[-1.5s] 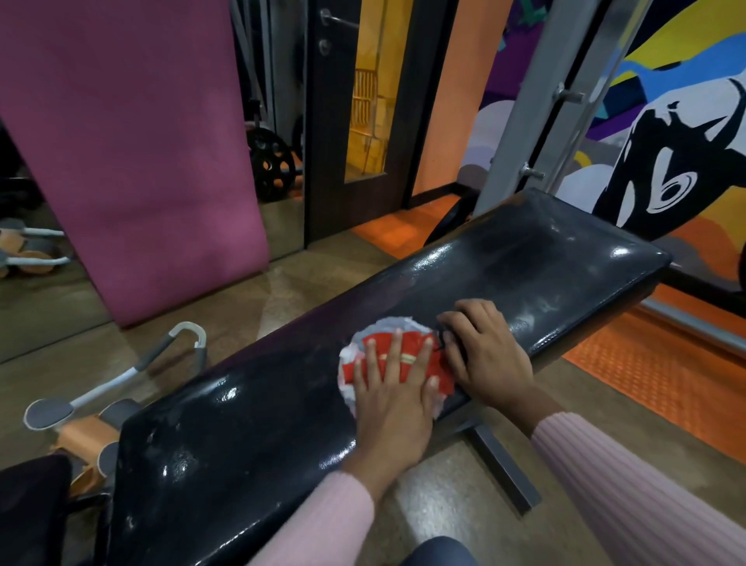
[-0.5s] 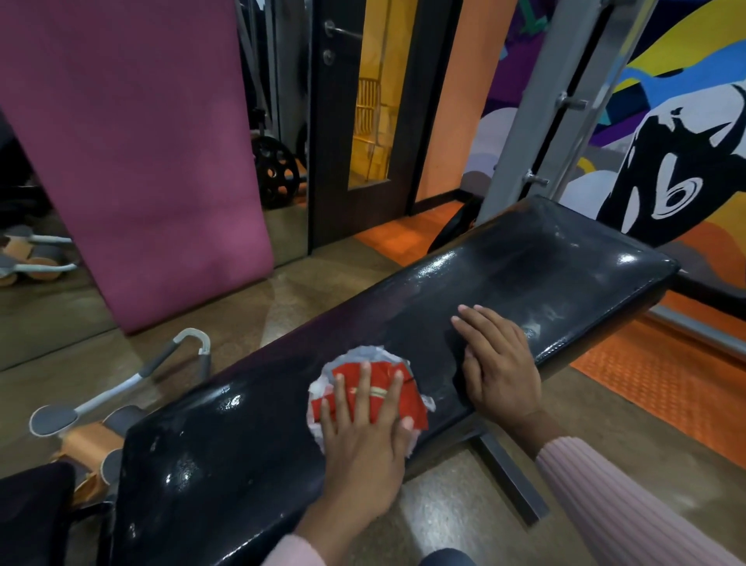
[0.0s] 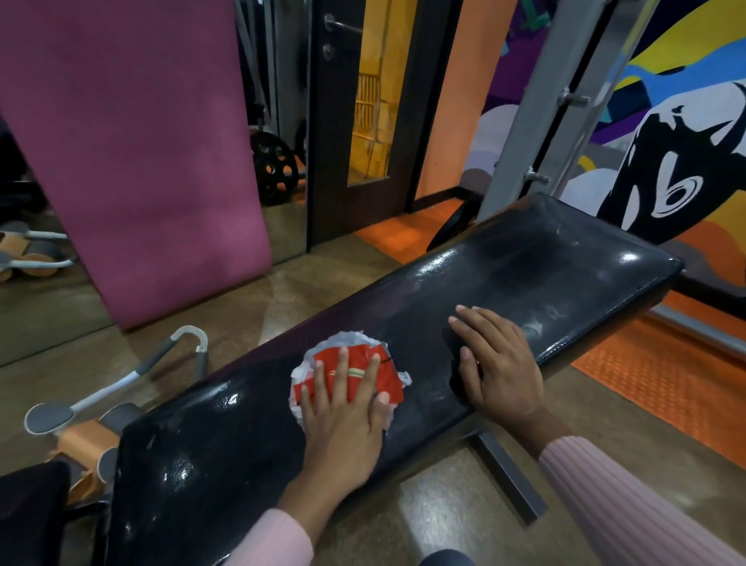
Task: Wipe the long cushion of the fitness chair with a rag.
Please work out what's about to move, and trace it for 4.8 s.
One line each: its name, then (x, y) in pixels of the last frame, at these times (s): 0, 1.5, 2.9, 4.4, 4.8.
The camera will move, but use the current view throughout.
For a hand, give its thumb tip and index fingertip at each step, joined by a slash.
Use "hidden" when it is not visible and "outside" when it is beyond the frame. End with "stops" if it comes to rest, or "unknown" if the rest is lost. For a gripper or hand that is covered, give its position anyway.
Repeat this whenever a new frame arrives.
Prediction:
red and white rag: (346, 383) (299, 351) (326, 337) (338, 390) (293, 382)
left hand: (383, 393)/(374, 348) (326, 344)/(315, 319) (354, 329)/(334, 300) (374, 384)/(363, 344) (338, 375)/(326, 343)
right hand: (465, 343)/(456, 318) (433, 356)/(425, 327) (399, 367)/(394, 342) stops

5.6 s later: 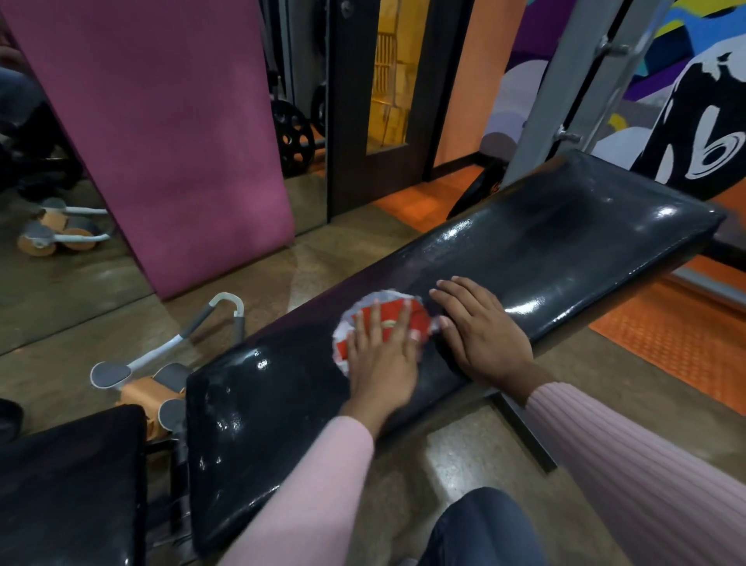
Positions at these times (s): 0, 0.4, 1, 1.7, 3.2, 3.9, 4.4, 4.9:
red and white rag: (381, 334) (412, 370) (399, 367) (366, 365) (384, 395) (359, 372) (350, 361) (340, 372)
left hand: (407, 330)/(397, 299) (452, 383)/(443, 343) (433, 373)/(426, 331) (396, 358)/(385, 324) (424, 396)/(412, 353) (391, 367)/(381, 331) (377, 361)/(373, 327) (372, 371)/(368, 333)
right hand: (442, 315)/(438, 290) (443, 315)/(440, 290) (441, 313)/(438, 289) (443, 317)/(438, 294) (420, 331)/(414, 306) (403, 338)/(393, 311) stops

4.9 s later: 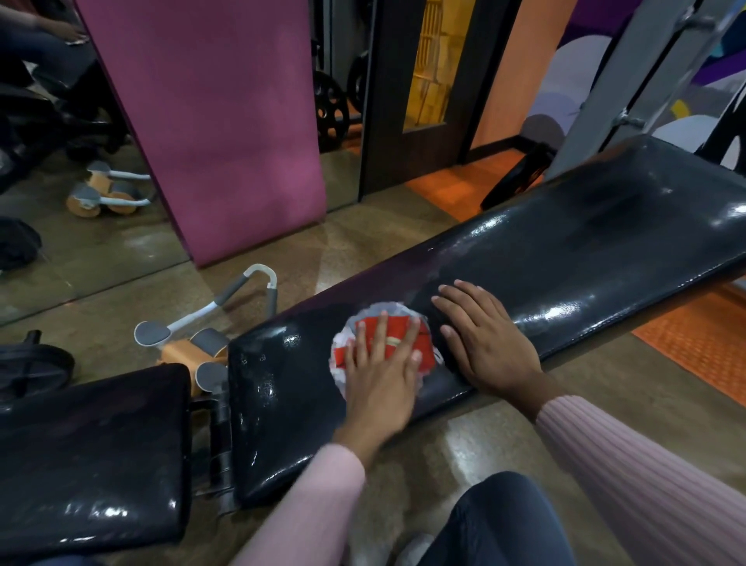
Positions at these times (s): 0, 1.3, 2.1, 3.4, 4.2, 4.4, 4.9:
red and white rag: (382, 349) (339, 322) (343, 337) (329, 346) (286, 330) (330, 339) (302, 363)
left hand: (415, 351)/(413, 313) (362, 315)/(355, 288) (380, 333)/(375, 300) (367, 343)/(360, 311) (311, 317)/(302, 293) (370, 344)/(364, 304) (337, 354)/(331, 322)
right hand: (446, 324)/(440, 296) (419, 336)/(415, 308) (419, 334)/(413, 310) (382, 342)/(378, 315) (382, 357)/(373, 329) (375, 362)/(365, 335) (377, 361)/(369, 333)

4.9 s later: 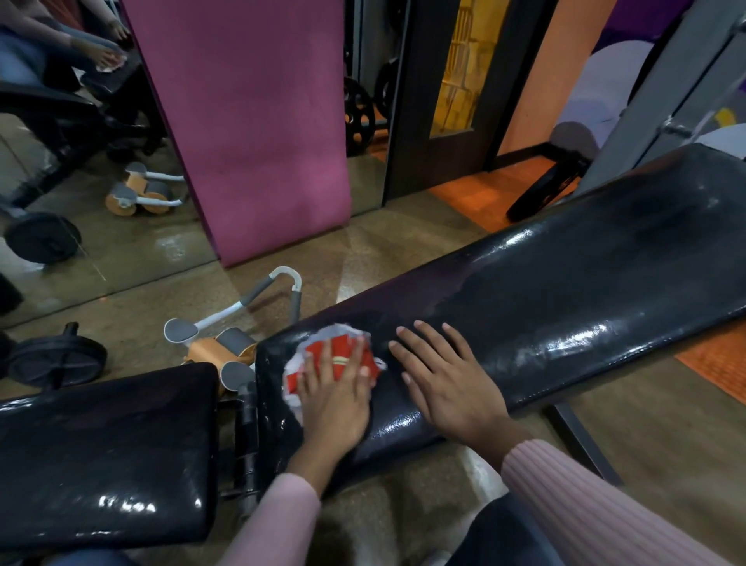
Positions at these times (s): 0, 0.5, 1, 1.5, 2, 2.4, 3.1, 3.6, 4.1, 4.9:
red and white rag: (331, 369) (321, 362) (315, 351) (322, 355) (333, 352) (355, 375) (331, 373) (351, 375) (365, 399) (311, 443)
left hand: (367, 361)/(361, 328) (350, 351)/(342, 321) (350, 344)/(343, 315) (352, 351)/(343, 319) (359, 349)/(348, 317) (390, 366)/(375, 332) (358, 365)/(346, 333) (377, 374)/(367, 340) (402, 398)/(391, 358) (348, 436)/(334, 397)
right hand: (408, 370)/(400, 341) (406, 370)/(398, 341) (405, 368)/(398, 339) (406, 367)/(399, 340) (405, 369)/(397, 341) (404, 368)/(397, 340) (406, 367)/(400, 340) (405, 368)/(399, 338) (401, 368)/(395, 337) (378, 390)/(370, 357)

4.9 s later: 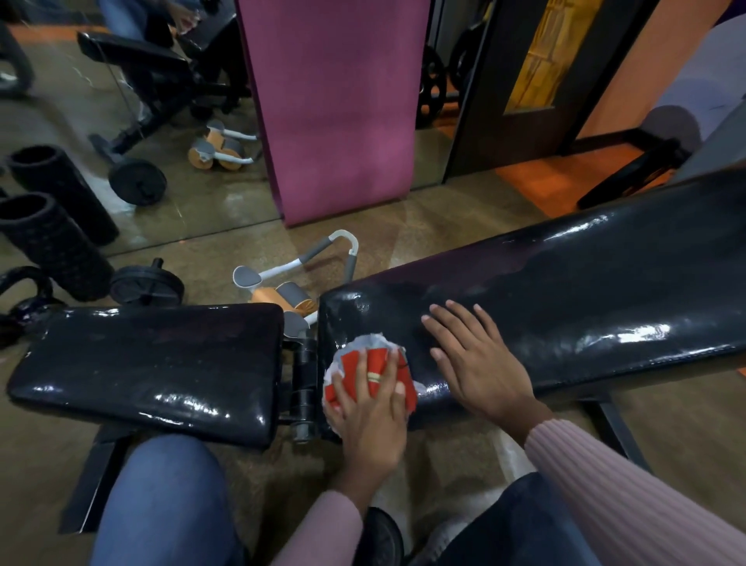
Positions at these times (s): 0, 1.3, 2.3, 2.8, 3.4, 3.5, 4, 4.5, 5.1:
red and white rag: (369, 383) (395, 382) (363, 379) (352, 373) (357, 368) (371, 368) (375, 346) (349, 315) (349, 321)
left hand: (404, 382)/(393, 347) (425, 377)/(411, 340) (402, 376)/(387, 342) (376, 368)/(361, 339) (383, 358)/(370, 330) (407, 354)/(395, 323) (407, 340)/(399, 311) (380, 302)/(372, 282) (382, 308)/(374, 290)

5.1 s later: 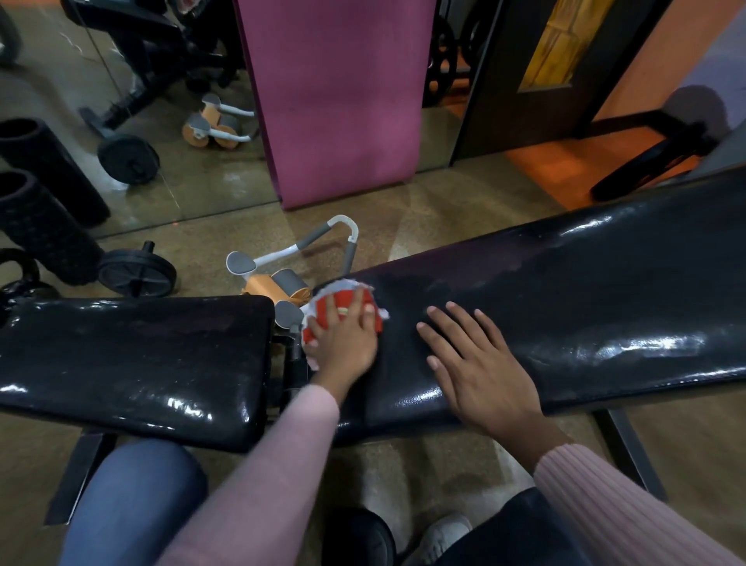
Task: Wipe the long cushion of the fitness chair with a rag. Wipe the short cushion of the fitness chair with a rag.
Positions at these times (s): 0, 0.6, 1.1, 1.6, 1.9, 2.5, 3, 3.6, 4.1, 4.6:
red and white rag: (343, 319) (361, 361) (356, 380) (350, 389) (346, 384) (241, 391) (210, 378) (197, 384) (188, 392) (202, 386)
left hand: (378, 306)/(370, 285) (398, 356)/(393, 323) (400, 394)/(375, 342) (321, 416)/(333, 383) (220, 360)/(229, 326) (42, 322)/(42, 293) (51, 316)/(51, 296) (45, 324)/(42, 303) stops
right hand: (435, 353)/(428, 320) (437, 351)/(431, 319) (385, 369)/(370, 332) (323, 400)/(328, 384) (307, 407)/(317, 363) (247, 378)/(247, 368) (181, 388)/(213, 346) (174, 404)/(187, 360) (162, 412)/(168, 364) (183, 408)/(188, 362)

